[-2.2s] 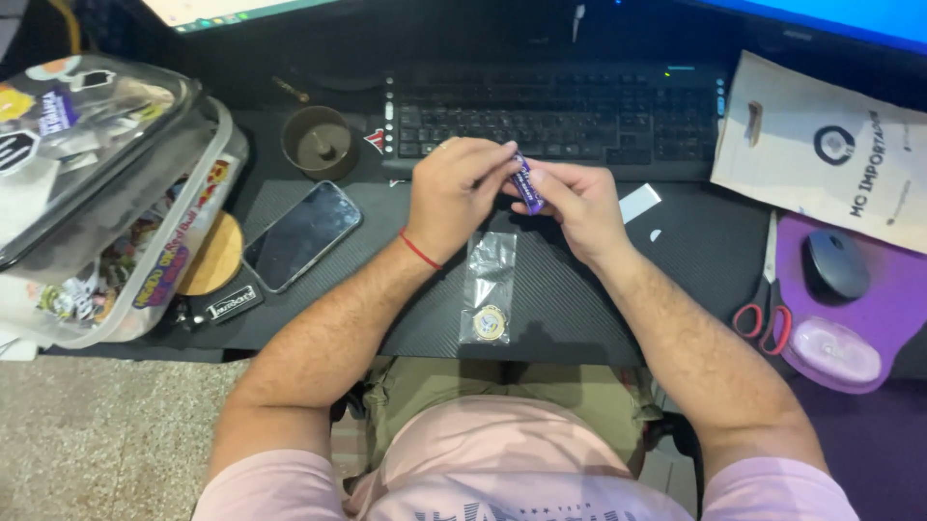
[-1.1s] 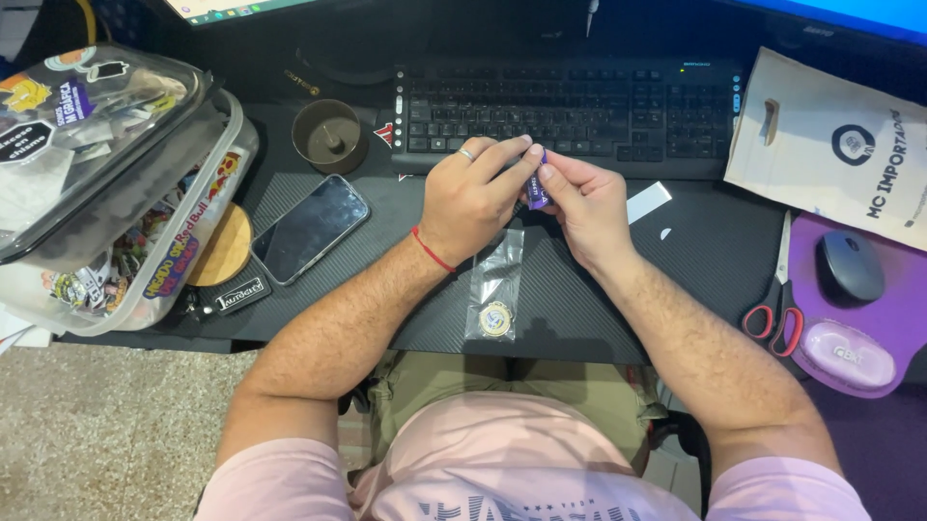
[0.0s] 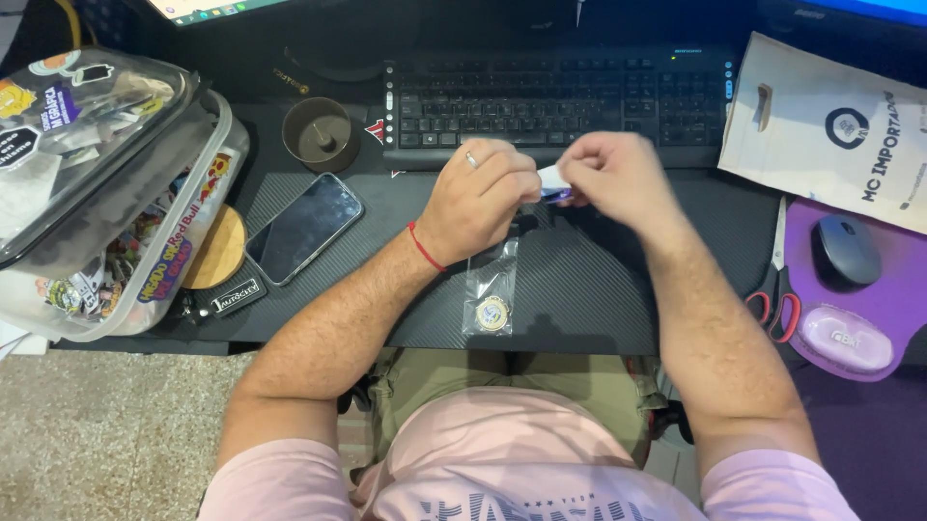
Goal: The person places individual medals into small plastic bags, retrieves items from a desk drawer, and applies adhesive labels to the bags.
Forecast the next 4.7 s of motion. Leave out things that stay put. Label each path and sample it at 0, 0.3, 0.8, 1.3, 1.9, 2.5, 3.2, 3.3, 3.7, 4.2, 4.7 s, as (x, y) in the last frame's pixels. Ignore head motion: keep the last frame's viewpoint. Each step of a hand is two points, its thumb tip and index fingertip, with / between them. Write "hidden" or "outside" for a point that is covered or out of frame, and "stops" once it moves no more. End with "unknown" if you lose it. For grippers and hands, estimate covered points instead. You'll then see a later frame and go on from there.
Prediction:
purple sticker label: (556, 195) (551, 195) (561, 142) (497, 225) (493, 233) (529, 205) (533, 212) (514, 212) (488, 250) stops
clear plastic bag with medal: (491, 284) (491, 284) (491, 284) (491, 284) (491, 284) (499, 272) (525, 236) (507, 238) (492, 257) stops
white backing paper strip: (552, 178) (626, 200) (631, 200) stops
left hand: (539, 189)/(541, 189) (533, 174)/(534, 182) (520, 153)/(518, 152) (488, 136)/(488, 136) (493, 140)/(491, 137) (515, 231)/(523, 198) (507, 223)/(521, 211) (496, 223)/(508, 208) (482, 234)/(491, 218) (475, 231)/(478, 212) (465, 229)/(471, 209)
right hand: (569, 171)/(557, 176) (614, 162)/(631, 160) (572, 135)/(571, 133) (493, 215)/(487, 206) (492, 245)/(500, 226) (518, 224)/(522, 193) (559, 200)/(549, 137) (556, 228)/(535, 134) (513, 271)/(484, 210) (508, 230)/(496, 219) (508, 226)/(499, 221)

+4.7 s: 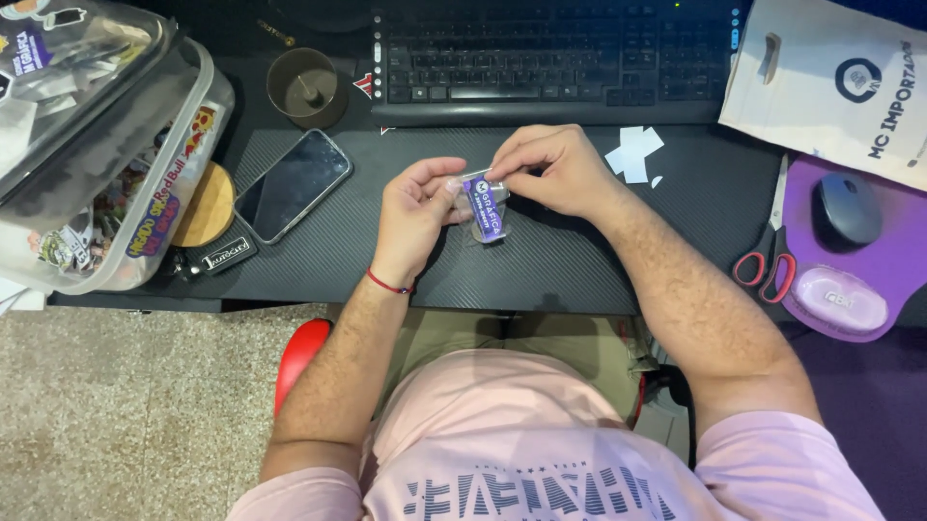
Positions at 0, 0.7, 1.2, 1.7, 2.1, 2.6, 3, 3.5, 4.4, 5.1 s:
purple sticker label: (485, 208) (481, 206) (485, 206) (480, 201) (478, 203) (490, 209) (508, 196) (509, 145) (522, 145) (499, 162)
clear plastic bag with medal: (485, 211) (481, 209) (484, 211) (482, 208) (480, 211) (483, 216) (481, 211) (499, 196) (512, 205) (496, 195)
left hand: (455, 185)/(462, 164) (444, 178)/(454, 159) (458, 181)/(452, 160) (452, 178)/(446, 158) (451, 177)/(443, 156) (463, 213)/(452, 188) (512, 265)/(496, 228) (510, 268)/(495, 234) (503, 198)/(506, 196) (471, 182)/(477, 168)
right hand: (498, 179)/(488, 174) (505, 176)/(486, 175) (503, 176)/(487, 173) (512, 189)/(481, 162) (490, 215)/(490, 213) (491, 228)/(505, 220) (490, 215)/(502, 210) (512, 135)/(515, 141) (595, 103)/(529, 90) (502, 170)/(499, 162)

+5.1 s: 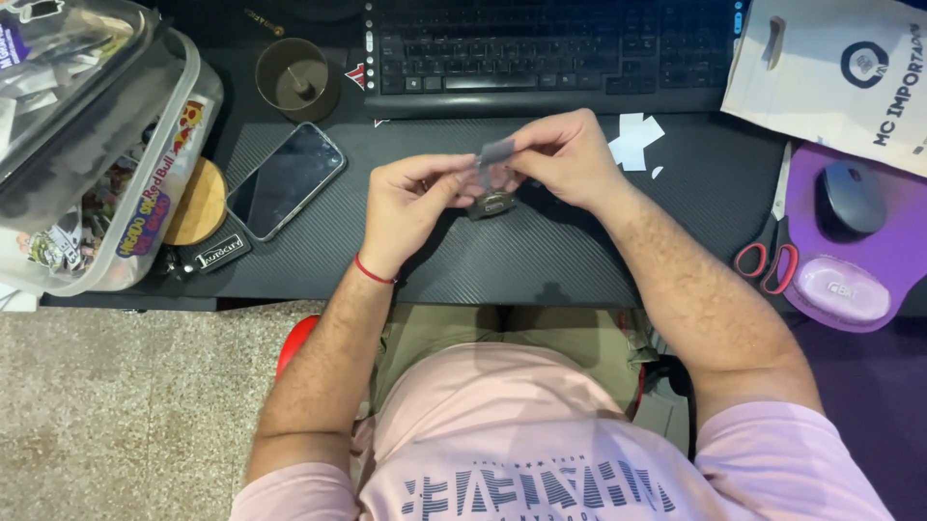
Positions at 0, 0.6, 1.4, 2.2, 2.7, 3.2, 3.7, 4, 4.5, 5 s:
purple sticker label: (495, 152) (480, 193) (484, 192) (478, 195) (480, 195) (482, 193) (484, 194) (485, 191) (481, 174) (453, 159)
clear plastic bag with medal: (492, 185) (483, 189) (484, 186) (481, 188) (479, 189) (482, 187) (484, 187) (485, 184) (478, 174) (453, 162)
left hand: (466, 173)/(473, 158) (454, 163)/(461, 149) (463, 170)/(463, 150) (461, 167)/(450, 139) (466, 171)/(453, 139) (467, 165)/(452, 133) (466, 164)/(451, 132) (469, 165)/(454, 133) (462, 154)/(444, 126) (480, 177)/(436, 109)
right hand: (498, 160)/(495, 152) (502, 153)/(484, 165) (500, 154)/(485, 169) (506, 154)/(484, 158) (478, 154)/(474, 154) (487, 162)/(484, 144) (483, 174)/(483, 154) (481, 189)/(478, 150) (476, 202)/(465, 166) (477, 201)/(463, 174)

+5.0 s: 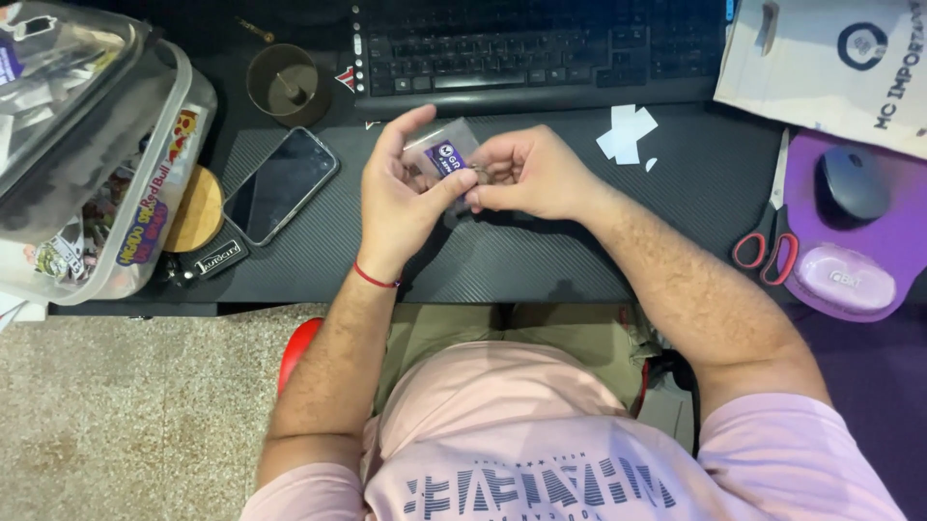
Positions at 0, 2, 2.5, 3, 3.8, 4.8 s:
white backing paper strip: (624, 135) (624, 135) (615, 159) (548, 312) (786, 388) hidden
white backing paper strip: (627, 133) (627, 133) (612, 163) (546, 298) (778, 389) hidden
left hand: (473, 176)/(428, 110) (455, 191)/(456, 177) (464, 201)/(465, 190) (474, 207)/(476, 201) (540, 244)/(540, 238) (549, 240)/(549, 233)

